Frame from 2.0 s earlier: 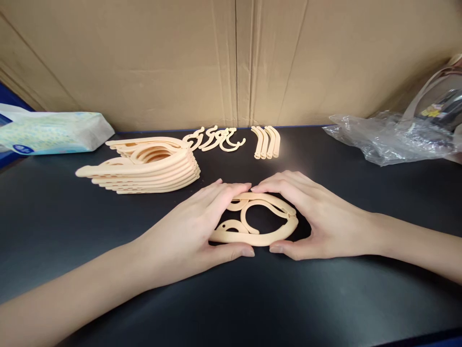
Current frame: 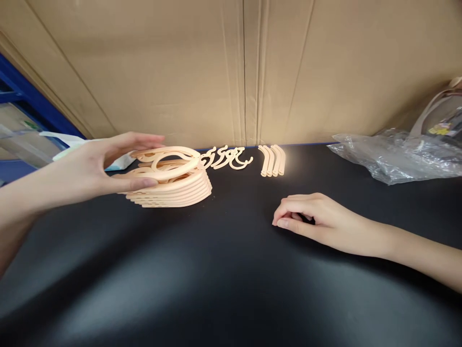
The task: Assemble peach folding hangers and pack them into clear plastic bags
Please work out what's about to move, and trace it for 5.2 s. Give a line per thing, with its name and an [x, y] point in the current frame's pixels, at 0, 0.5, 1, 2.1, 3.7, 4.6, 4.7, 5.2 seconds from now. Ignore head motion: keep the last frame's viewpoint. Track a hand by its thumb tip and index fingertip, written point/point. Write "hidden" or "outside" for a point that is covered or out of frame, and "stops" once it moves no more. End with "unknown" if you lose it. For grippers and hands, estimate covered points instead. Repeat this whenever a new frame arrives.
peach hanger arm: [277, 159] [277, 159] [277, 159] [277, 159] [313, 179] [265, 231] stops
peach hanger arm: [283, 159] [283, 159] [283, 159] [283, 159] [315, 175] [262, 221] stops
left hand: [164, 177]/[161, 143] [165, 178]/[164, 147] [167, 181]/[166, 153] [189, 202]/[190, 145] [243, 258]/[256, 220] [233, 238]/[254, 234] stops
right hand: [277, 223]/[281, 232] [279, 226]/[273, 228] [279, 227]/[274, 229] [279, 226]/[272, 226] [321, 179]/[316, 175] [259, 183]/[259, 182] [256, 172]/[254, 173] [242, 167]/[244, 172]

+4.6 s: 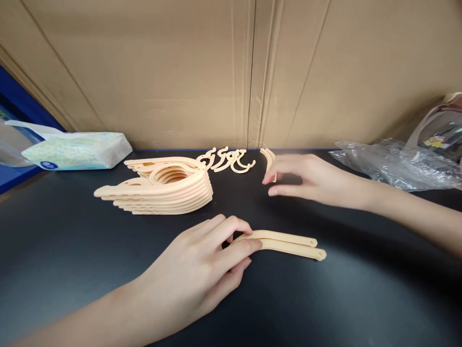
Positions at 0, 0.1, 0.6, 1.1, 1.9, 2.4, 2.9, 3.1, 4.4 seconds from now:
peach hanger arm: [278, 247] [278, 246] [278, 246] [278, 247] [279, 252] [283, 256] stops
peach hanger hook: [236, 168] [236, 168] [235, 168] [234, 180] [289, 218] [288, 217] [291, 218] [290, 218] [287, 213]
pair of small peach hanger clips: [223, 161] [223, 161] [223, 161] [223, 161] [223, 161] [223, 161] [229, 155] [228, 155] [251, 209]
left hand: [241, 254]/[265, 249] [240, 254]/[264, 249] [241, 253]/[265, 249] [242, 255]/[264, 250] [246, 261]/[262, 256] [256, 215]/[252, 196] [236, 175]/[232, 171] [239, 178]/[232, 172] [238, 234]/[247, 223]
right hand: [268, 191]/[267, 189] [263, 178]/[259, 178] [245, 171]/[247, 176] [247, 180]/[250, 188] [305, 227]/[309, 235] [309, 226]/[309, 230] [319, 231]/[320, 238] [316, 230]/[318, 238] [280, 223]/[263, 200]

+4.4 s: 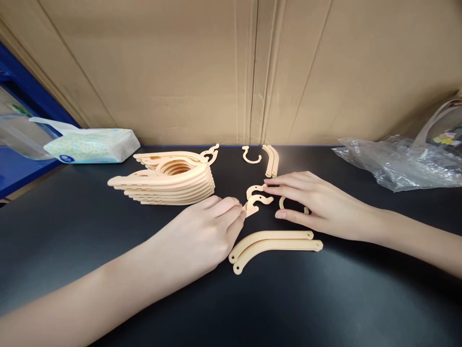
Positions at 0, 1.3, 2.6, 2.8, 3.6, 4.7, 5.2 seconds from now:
peach hanger arm: [276, 245] [276, 245] [276, 245] [276, 245] [276, 245] [289, 261] [302, 307]
peach hanger hook: [284, 205] [286, 209] [291, 173] [290, 176] [288, 180] stops
left hand: [236, 223]/[246, 214] [248, 257]/[259, 241] [254, 281]/[256, 253] [254, 283]/[252, 265] [252, 274]/[254, 265] [254, 274]/[264, 258] [255, 272]/[257, 268]
right hand: [277, 214]/[262, 193] [300, 190]/[282, 190] [285, 195]/[292, 197] [283, 200]/[289, 203] [281, 201]/[286, 206] stops

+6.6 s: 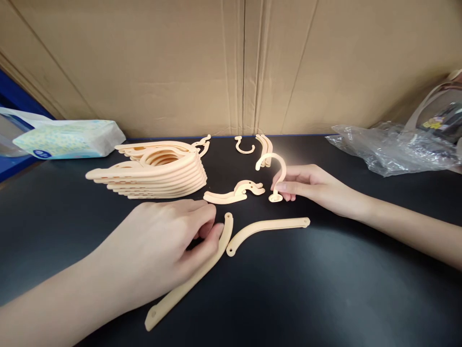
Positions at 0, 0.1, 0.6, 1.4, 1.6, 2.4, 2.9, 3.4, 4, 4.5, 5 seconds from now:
peach hanger arm: [195, 276] [198, 270] [208, 221] [239, 210] [241, 211] stops
peach hanger hook: [279, 169] [278, 169] [278, 170] [286, 163] [288, 161] [286, 167] [287, 167] [284, 167] stops
left hand: [216, 225]/[196, 246] [221, 243]/[191, 256] [215, 215]/[214, 218] [245, 213]/[245, 211] [246, 215]/[249, 212] [246, 215]/[249, 205] [245, 213]/[252, 201] [246, 213]/[253, 201] [247, 212]/[249, 202] [247, 213]/[247, 206] [245, 212]/[246, 207]
right hand: [271, 188]/[277, 197] [271, 189]/[277, 197] [270, 192]/[276, 198] [277, 181]/[277, 166] [281, 179]/[280, 163] [283, 183]/[275, 165] [282, 184]/[275, 164] [280, 183]/[270, 160] [279, 187]/[267, 156] stops

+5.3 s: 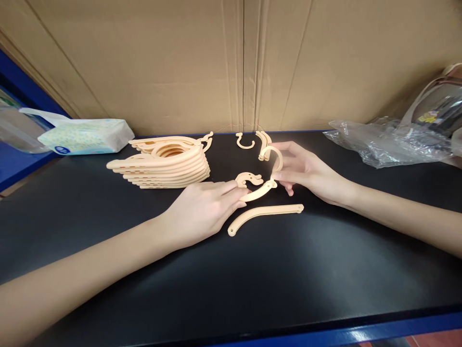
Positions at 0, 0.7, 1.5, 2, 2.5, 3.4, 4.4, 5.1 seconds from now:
peach hanger arm: [243, 199] [243, 200] [243, 201] [242, 201] [236, 200] [224, 194] [214, 226] [199, 242]
peach hanger arm: [263, 210] [263, 210] [263, 210] [263, 210] [263, 210] [264, 211] [276, 203] [281, 206]
peach hanger hook: [277, 159] [277, 161] [278, 164] [278, 164] [279, 164] [262, 149] [244, 161] [240, 175]
left hand: [244, 201]/[245, 197] [246, 200]/[244, 197] [247, 202]/[247, 196] [247, 201]/[245, 197] [240, 200]/[244, 191] [231, 192]/[246, 174] [240, 214]/[258, 179] [245, 196]/[251, 199]
right hand: [271, 177]/[267, 150] [272, 168]/[268, 153] [271, 169]/[266, 156] [271, 172]/[268, 158] [274, 163]/[273, 157] [264, 199]/[262, 194] [269, 207]/[277, 210] [266, 216]/[268, 208]

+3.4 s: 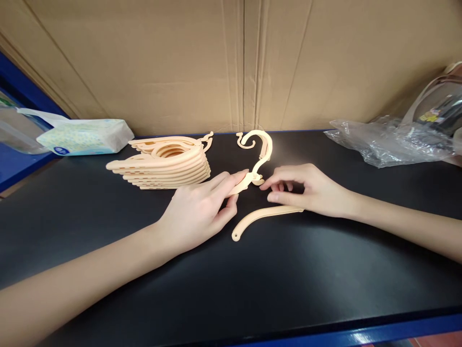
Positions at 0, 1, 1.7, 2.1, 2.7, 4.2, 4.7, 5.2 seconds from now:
peach hanger arm: [225, 195] [216, 227] [201, 244] [204, 245] stops
peach hanger arm: [266, 212] [277, 204] [283, 207] [280, 209] [277, 201] [279, 218] [278, 218] [274, 209]
peach hanger hook: [263, 149] [245, 161] [241, 176] [249, 181] [243, 179] [249, 179] [253, 184] [255, 186]
left hand: [232, 192]/[247, 175] [242, 215]/[259, 179] [247, 197]/[252, 199] [257, 202]/[259, 202] [253, 201]/[249, 205] [254, 204]/[256, 214] [256, 212]/[253, 227] [256, 214]/[249, 230]
right hand: [266, 199]/[263, 195] [270, 208]/[279, 210] [268, 217]/[270, 209] [266, 216]/[275, 207] [265, 206]/[274, 199] [262, 227]/[292, 227] [262, 227]/[292, 223] [275, 196]/[275, 190]

